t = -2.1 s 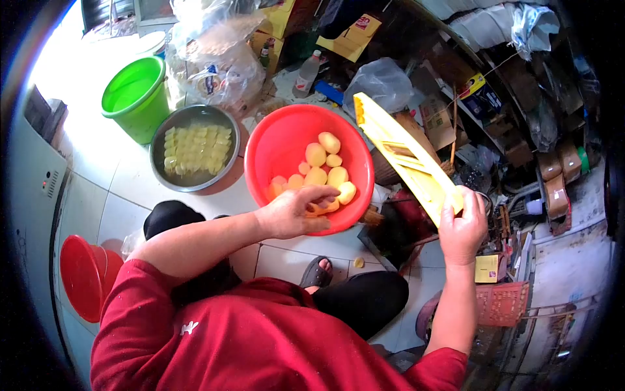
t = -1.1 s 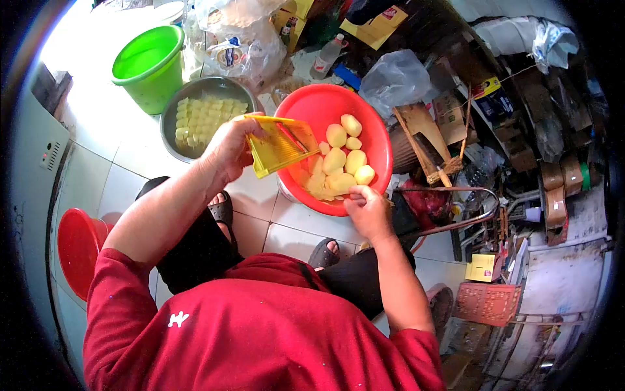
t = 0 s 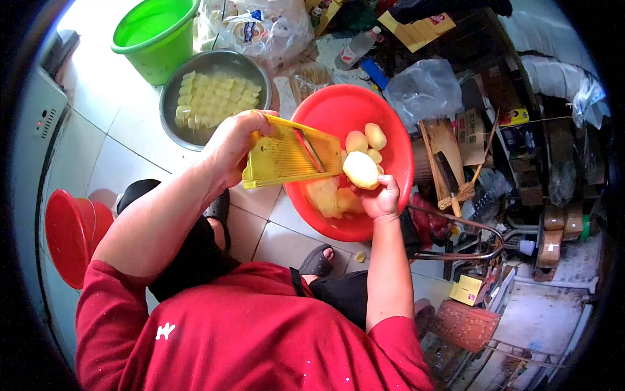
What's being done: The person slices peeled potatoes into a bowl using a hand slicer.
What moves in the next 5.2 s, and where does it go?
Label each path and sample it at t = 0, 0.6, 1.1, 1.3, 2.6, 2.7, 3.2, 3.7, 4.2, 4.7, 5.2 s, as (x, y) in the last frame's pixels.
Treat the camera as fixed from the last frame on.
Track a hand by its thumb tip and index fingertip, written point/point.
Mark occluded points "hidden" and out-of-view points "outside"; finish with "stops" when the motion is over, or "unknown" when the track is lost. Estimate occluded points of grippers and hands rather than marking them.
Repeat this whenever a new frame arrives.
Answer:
yellow hand slicer: (291, 152) (288, 157) (289, 161) (289, 162) (287, 164) (285, 165) (287, 170) stops
peeled potato: (360, 170) (346, 163) (347, 168) (344, 166) (352, 155) (348, 157) (346, 170) (345, 170) (331, 177) (330, 171) (334, 165)
left hand: (269, 127)/(280, 118) (277, 133)/(286, 123) (278, 137)/(288, 125) (279, 138)/(287, 125) (283, 132)/(289, 126) (284, 131)/(289, 124) (287, 138)/(289, 128) (288, 148)/(290, 135) (284, 153)/(288, 138) (281, 158)/(288, 152) (272, 157)/(282, 143)
right hand: (381, 175)/(363, 157) (351, 168)/(351, 152) (358, 164)/(349, 162) (346, 169)/(343, 162) (348, 155)/(361, 137) (340, 161)/(357, 141) (336, 173)/(351, 155) (332, 168)/(351, 154) (316, 177)/(335, 156) (317, 170)/(333, 153) (323, 166)/(334, 148)

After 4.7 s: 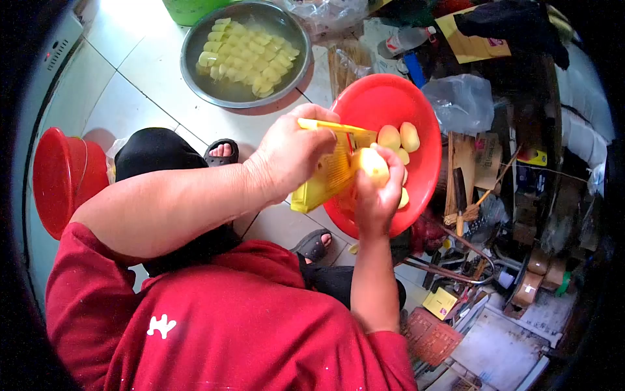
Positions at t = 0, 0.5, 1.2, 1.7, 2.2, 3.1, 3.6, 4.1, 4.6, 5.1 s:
peeled potato: (370, 167) (371, 159) (361, 171) (371, 158) (371, 158) (369, 160) (368, 160) (357, 163) (350, 162) (356, 158)
left hand: (332, 144)/(339, 138) (321, 140)/(331, 125) (327, 142)/(331, 129) (326, 142)/(332, 130) (326, 140)/(330, 129) (323, 134)/(336, 119) (324, 136)/(336, 120) (323, 134)/(333, 124) (317, 143)/(328, 126) (322, 144)/(329, 133)
right hand: (363, 166)/(381, 150) (364, 160)/(378, 143) (348, 176)/(365, 150) (362, 156)/(373, 140) (362, 158)/(373, 141) (384, 150)/(380, 145) (380, 151)/(378, 144) (366, 164)/(370, 156) (355, 170)/(362, 157) (358, 162)/(367, 150)

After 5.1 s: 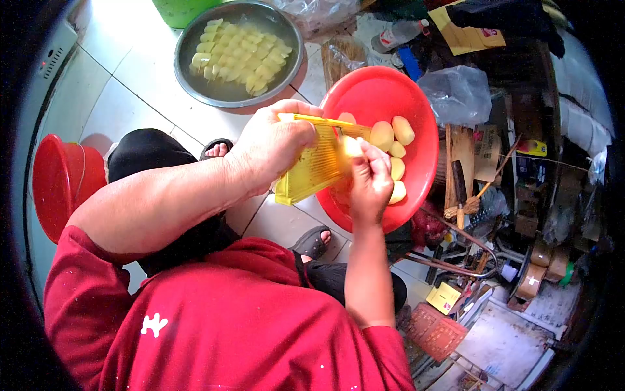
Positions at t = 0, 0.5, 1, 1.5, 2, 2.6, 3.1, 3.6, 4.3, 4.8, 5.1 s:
yellow hand slicer: (318, 158) (322, 158) (321, 156) (319, 154) (317, 155) (317, 151) (318, 149) (317, 143) (327, 145) (317, 137) (310, 135)
peeled potato: (350, 151) (361, 151) (351, 146) (353, 149) (346, 146) (349, 149) (353, 150) (353, 151) (306, 156) (316, 154) (312, 166)
left hand: (312, 137)/(320, 126) (316, 140)/(324, 128) (312, 141)/(323, 135) (311, 139)/(319, 131) (311, 132)/(321, 126) (312, 131)/(320, 119) (312, 130)/(320, 121) (310, 124)/(318, 119) (330, 105)/(331, 110) (315, 105)/(312, 98) (313, 108)/(304, 79)
right hand: (351, 154)/(360, 143) (368, 146)/(370, 145) (356, 150)/(359, 146) (359, 152)/(364, 144) (352, 148)/(357, 145) (356, 148)/(359, 144) (358, 146)/(362, 141) (360, 145)/(363, 141) (291, 167)/(321, 142) (348, 156)/(354, 135) (313, 168)/(338, 136)

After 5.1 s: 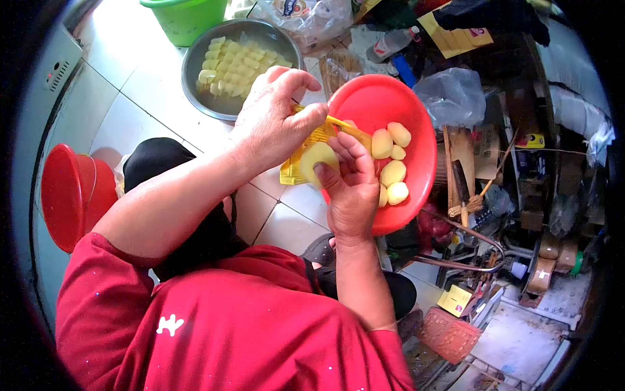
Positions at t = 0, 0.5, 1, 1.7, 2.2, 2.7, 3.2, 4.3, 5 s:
yellow hand slicer: (314, 143) (335, 162) stops
peeled potato: (318, 163) (329, 174) (408, 189) (422, 181) (420, 180) (436, 231) (396, 301) (390, 331) (396, 328)
curved knife with wooden handle: hidden hidden hidden hidden hidden (456, 284) (385, 304) (362, 303) (359, 318)
left hand: (317, 111)/(307, 87) (317, 190)/(329, 158) (392, 201)/(397, 165) (428, 182)/(426, 161) (426, 175)/(423, 163) (441, 229)/(448, 215) (401, 298)/(403, 292) (404, 322)/(404, 320) (405, 322)/(405, 316)
right hand: (319, 165)/(339, 136) (323, 177)/(347, 149) (405, 218)/(441, 196) (400, 216)/(401, 217) (399, 215)/(400, 210) (442, 307)/(443, 285) (371, 319)/(373, 317) (349, 319)/(347, 315) (349, 328)/(355, 324)

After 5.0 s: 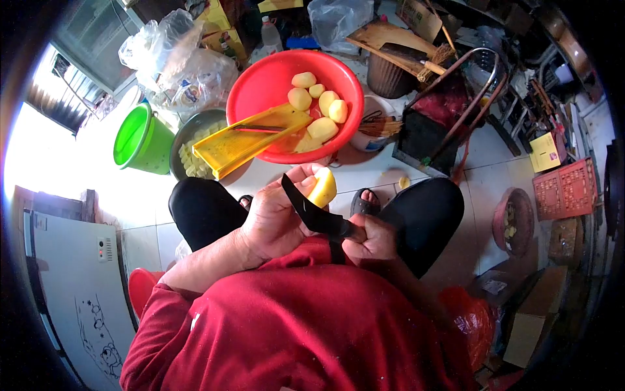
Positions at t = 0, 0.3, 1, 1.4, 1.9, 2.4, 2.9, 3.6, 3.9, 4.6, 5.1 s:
yellow hand slicer: (248, 139) (248, 139) (248, 139) (248, 139) (248, 139) (248, 139) (248, 139) (248, 139) (248, 139) (236, 151) (242, 151)
peeled potato: (321, 189) (320, 191) (298, 200) (293, 172) (215, 70) (220, 81) (229, 81) (246, 106) (267, 109) (239, 138) (257, 130)
curved knife with wooden handle: (320, 215) (319, 211) (351, 195) (381, 187) (390, 84) (402, 71) (400, 64) (394, 65) stops
left hand: (307, 173)/(321, 171) (304, 177)/(319, 175) (287, 178)/(305, 174) (283, 161)/(297, 151) (211, 72)/(215, 58) (217, 81)/(220, 72) (226, 80)/(228, 74) (247, 114)/(244, 98) (190, 117)/(178, 103) (203, 129)/(203, 126) (208, 133)/(206, 129)
right hand: (345, 238)/(351, 230) (345, 235)/(351, 228) (357, 223)/(351, 215) (363, 210)/(362, 208) (395, 110)/(400, 118) (399, 84)/(403, 89) (394, 79)/(406, 67) (248, 105)/(245, 91) (266, 100)/(267, 95) (236, 119)/(235, 109) (252, 114)/(250, 108)

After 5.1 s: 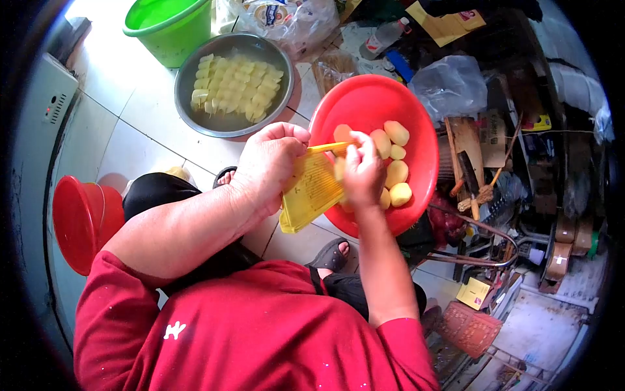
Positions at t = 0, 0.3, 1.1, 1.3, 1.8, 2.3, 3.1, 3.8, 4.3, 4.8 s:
yellow hand slicer: (311, 186) (318, 185) (314, 184) (316, 183) (314, 184) (334, 167) (323, 163) (323, 163) (316, 166) (312, 167)
peeled potato: (340, 169) (357, 164) (347, 172) (344, 174) (336, 180) (298, 213) hidden hidden hidden hidden
peeled potato: (383, 198) (383, 198) (383, 198) (383, 198) (383, 198) (383, 198) (383, 198) (371, 188) (363, 161) (348, 171)
left hand: (305, 149)/(305, 140) (306, 152)/(308, 143) (306, 150)/(307, 142) (308, 146)/(308, 140) (307, 148)/(310, 140) (312, 132)/(318, 137) (304, 128)/(308, 114) (306, 130)/(311, 119) (304, 135)/(307, 122) (302, 137)/(303, 126)
right hand: (352, 148)/(353, 137) (360, 146)/(362, 137) (359, 148)/(361, 139) (357, 150)/(359, 141) (352, 157)/(350, 146) (279, 216)/(295, 179) (375, 197)/(376, 181) (372, 200)/(380, 181) (362, 175)/(369, 143) (335, 178)/(357, 150)

